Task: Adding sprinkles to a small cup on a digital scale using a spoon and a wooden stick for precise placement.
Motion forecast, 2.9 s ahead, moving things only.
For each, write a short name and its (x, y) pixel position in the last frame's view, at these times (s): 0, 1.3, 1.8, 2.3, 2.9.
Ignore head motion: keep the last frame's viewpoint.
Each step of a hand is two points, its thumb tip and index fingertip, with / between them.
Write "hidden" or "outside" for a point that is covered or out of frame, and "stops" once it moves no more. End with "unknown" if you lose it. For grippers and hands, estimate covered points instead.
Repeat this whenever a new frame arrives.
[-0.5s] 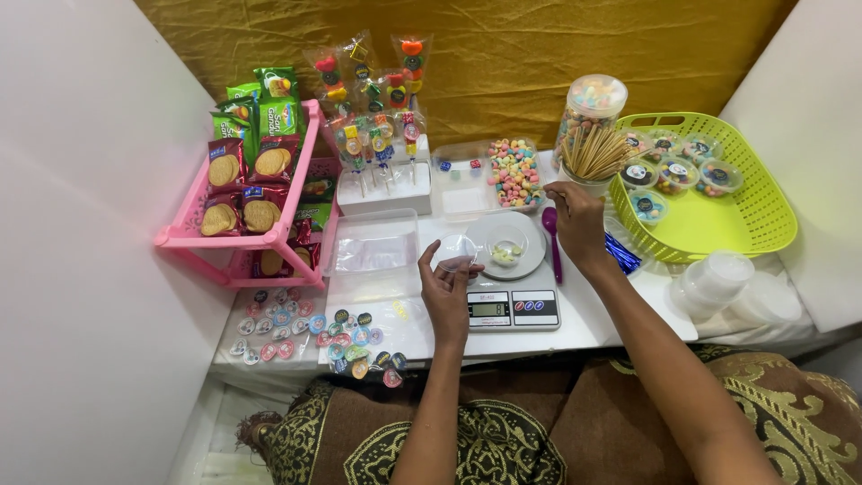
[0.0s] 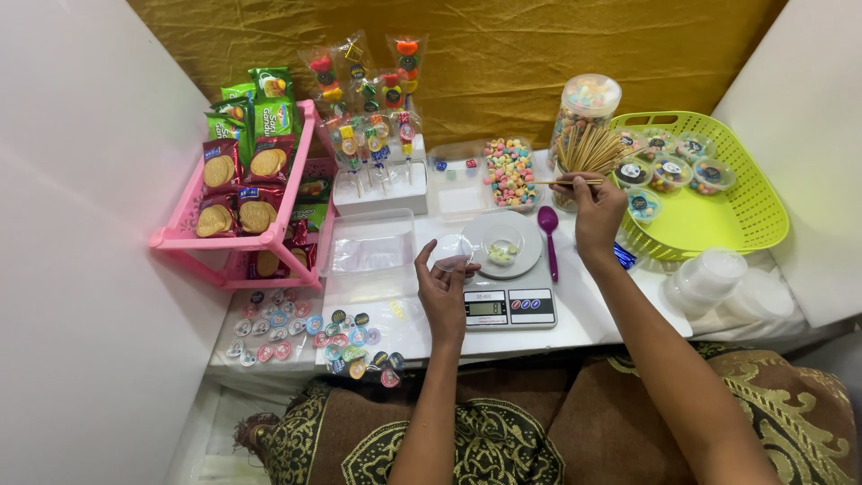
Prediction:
wooden sticks used as tongs: (566, 182) (515, 230) (521, 227) (558, 180) (554, 187)
right hand: (580, 177)/(565, 178) (524, 217)/(517, 226) (533, 209)/(525, 216) (566, 176)/(553, 179) (563, 180)/(551, 187)

